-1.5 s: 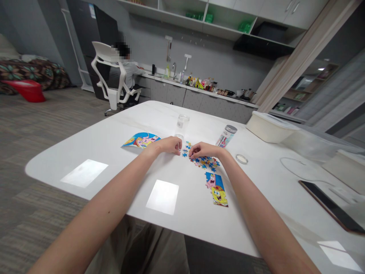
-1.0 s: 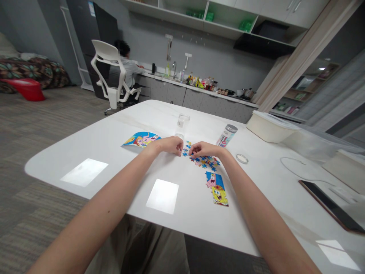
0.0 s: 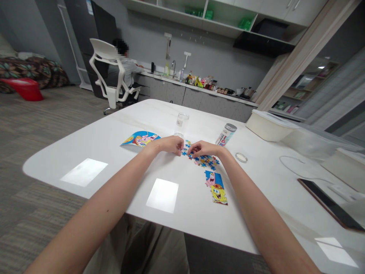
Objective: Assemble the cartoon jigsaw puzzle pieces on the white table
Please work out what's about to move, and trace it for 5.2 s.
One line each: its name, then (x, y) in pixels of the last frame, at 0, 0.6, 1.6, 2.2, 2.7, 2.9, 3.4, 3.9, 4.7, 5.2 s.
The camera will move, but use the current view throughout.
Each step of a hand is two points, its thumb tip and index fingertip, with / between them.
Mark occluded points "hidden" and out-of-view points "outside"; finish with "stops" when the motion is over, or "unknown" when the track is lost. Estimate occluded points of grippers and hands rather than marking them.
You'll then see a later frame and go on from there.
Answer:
left hand: (179, 155)/(181, 151) (185, 161)/(189, 156) (182, 160)/(183, 158) (190, 149)/(190, 147) (191, 146)/(189, 145) (190, 144)/(188, 143) (193, 147)/(188, 143) stops

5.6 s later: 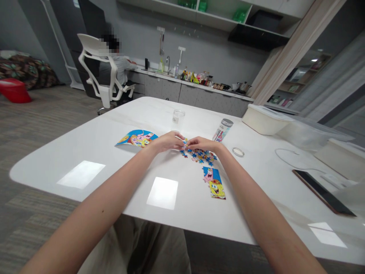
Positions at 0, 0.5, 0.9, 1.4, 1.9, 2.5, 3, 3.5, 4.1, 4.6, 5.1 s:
left hand: (187, 147)/(184, 140) (186, 147)/(186, 142) (186, 147)/(186, 141) (171, 143)/(177, 137) (172, 143)/(177, 138) (172, 143)/(178, 140) (173, 145)/(180, 141) (176, 146)/(180, 141) (178, 147)/(180, 142) (179, 144)/(182, 142) (179, 143)/(181, 142)
right hand: (186, 150)/(186, 152) (186, 146)/(187, 151) (198, 142)/(196, 145) (202, 149)/(198, 146) (201, 149)/(195, 147) (206, 148)/(200, 147) (206, 148)/(201, 145) (207, 149)/(200, 148) (204, 150)/(202, 150) stops

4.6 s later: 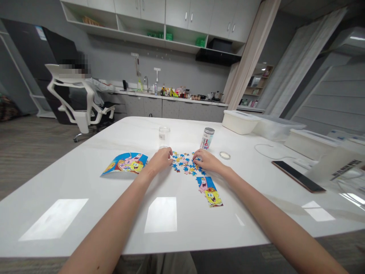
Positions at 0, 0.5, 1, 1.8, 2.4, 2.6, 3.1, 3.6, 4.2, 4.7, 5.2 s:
small colorful jigsaw piece: hidden hidden hidden (195, 159) (194, 159) (194, 159) (194, 155) (188, 156) stops
left hand: (170, 160)/(172, 157) (170, 158)/(172, 157) (171, 159)/(172, 157) (170, 159)/(171, 157) (170, 159)/(172, 156) (171, 160)/(172, 157) (173, 161)/(175, 158) (187, 160)/(184, 159) (188, 161)/(184, 162) (189, 160)/(185, 163) (188, 158)/(185, 158)
right hand: (194, 161)/(193, 161) (195, 161)/(193, 161) (195, 162)/(194, 162) (195, 161)/(196, 160) (196, 159)/(195, 161) (196, 159)/(195, 161) (196, 157)/(195, 158) (187, 154)/(187, 157) stops

